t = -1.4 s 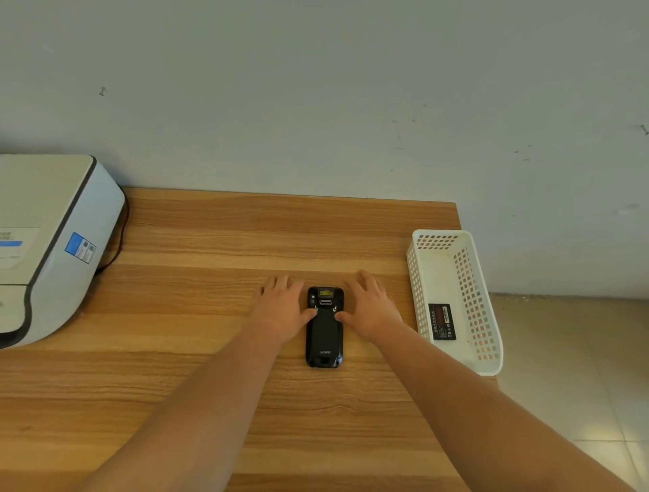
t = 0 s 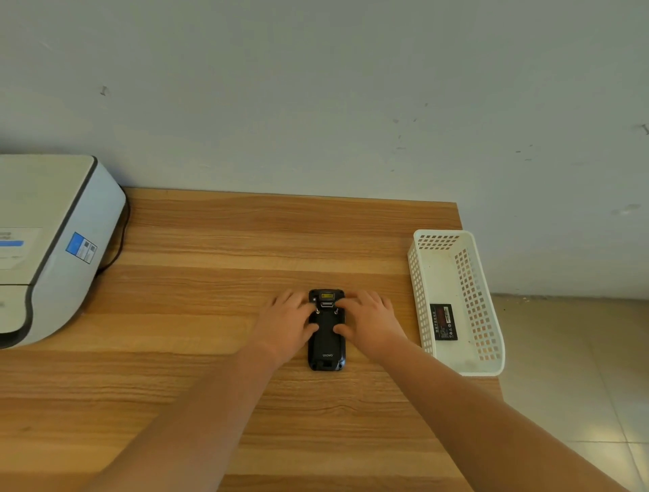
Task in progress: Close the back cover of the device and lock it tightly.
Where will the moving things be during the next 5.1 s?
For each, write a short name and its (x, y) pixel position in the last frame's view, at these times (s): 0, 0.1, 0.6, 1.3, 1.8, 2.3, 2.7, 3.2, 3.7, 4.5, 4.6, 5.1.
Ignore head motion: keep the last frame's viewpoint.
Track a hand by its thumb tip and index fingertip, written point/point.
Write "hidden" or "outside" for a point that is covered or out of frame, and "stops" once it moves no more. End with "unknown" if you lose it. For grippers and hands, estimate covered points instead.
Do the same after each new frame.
left hand: (318, 320)/(317, 299) (318, 332)/(319, 313) (314, 339)/(314, 319) (322, 313)/(323, 294) (321, 316)/(321, 305) (321, 315)/(319, 306) (319, 318)/(321, 304) (320, 319)/(324, 297) (319, 317)/(318, 301) stops
right hand: (334, 323)/(336, 298) (334, 331)/(333, 313) (341, 338)/(337, 321) (334, 314)/(335, 300) (336, 317)/(334, 307) (336, 317)/(335, 307) (337, 318)/(334, 306) (337, 320)/(333, 305) (337, 319)/(332, 307) (337, 320)/(339, 309) (336, 319)/(338, 308) (338, 317)/(342, 316)

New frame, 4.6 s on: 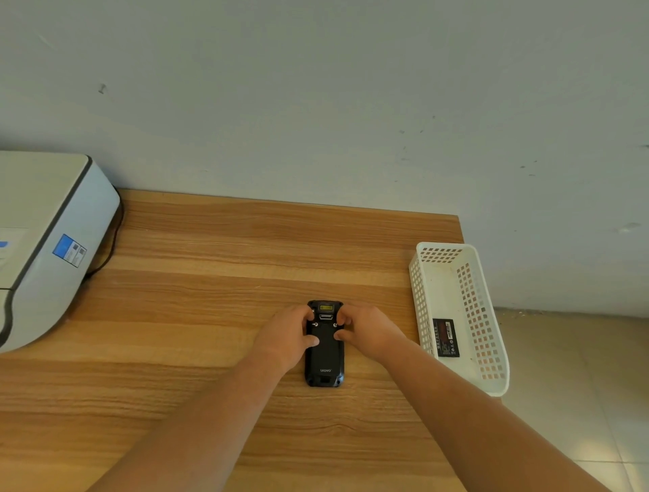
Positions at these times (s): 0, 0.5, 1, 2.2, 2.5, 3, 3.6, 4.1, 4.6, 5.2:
left hand: (317, 336)/(313, 314) (317, 334)/(313, 313) (316, 334)/(312, 314) (321, 326)/(308, 319) (319, 326)/(307, 317) (316, 334)/(309, 320) (317, 348)/(308, 323) (316, 367)/(308, 326) (322, 368)/(309, 334) (314, 332)/(306, 334)
right hand: (336, 333)/(337, 321) (337, 331)/(341, 329) (338, 332)/(338, 321) (329, 327)/(345, 328) (332, 329)/(344, 325) (333, 336)/(343, 326) (337, 349)/(343, 332) (338, 368)/(345, 341) (333, 370)/(346, 336) (336, 334)/(344, 327)

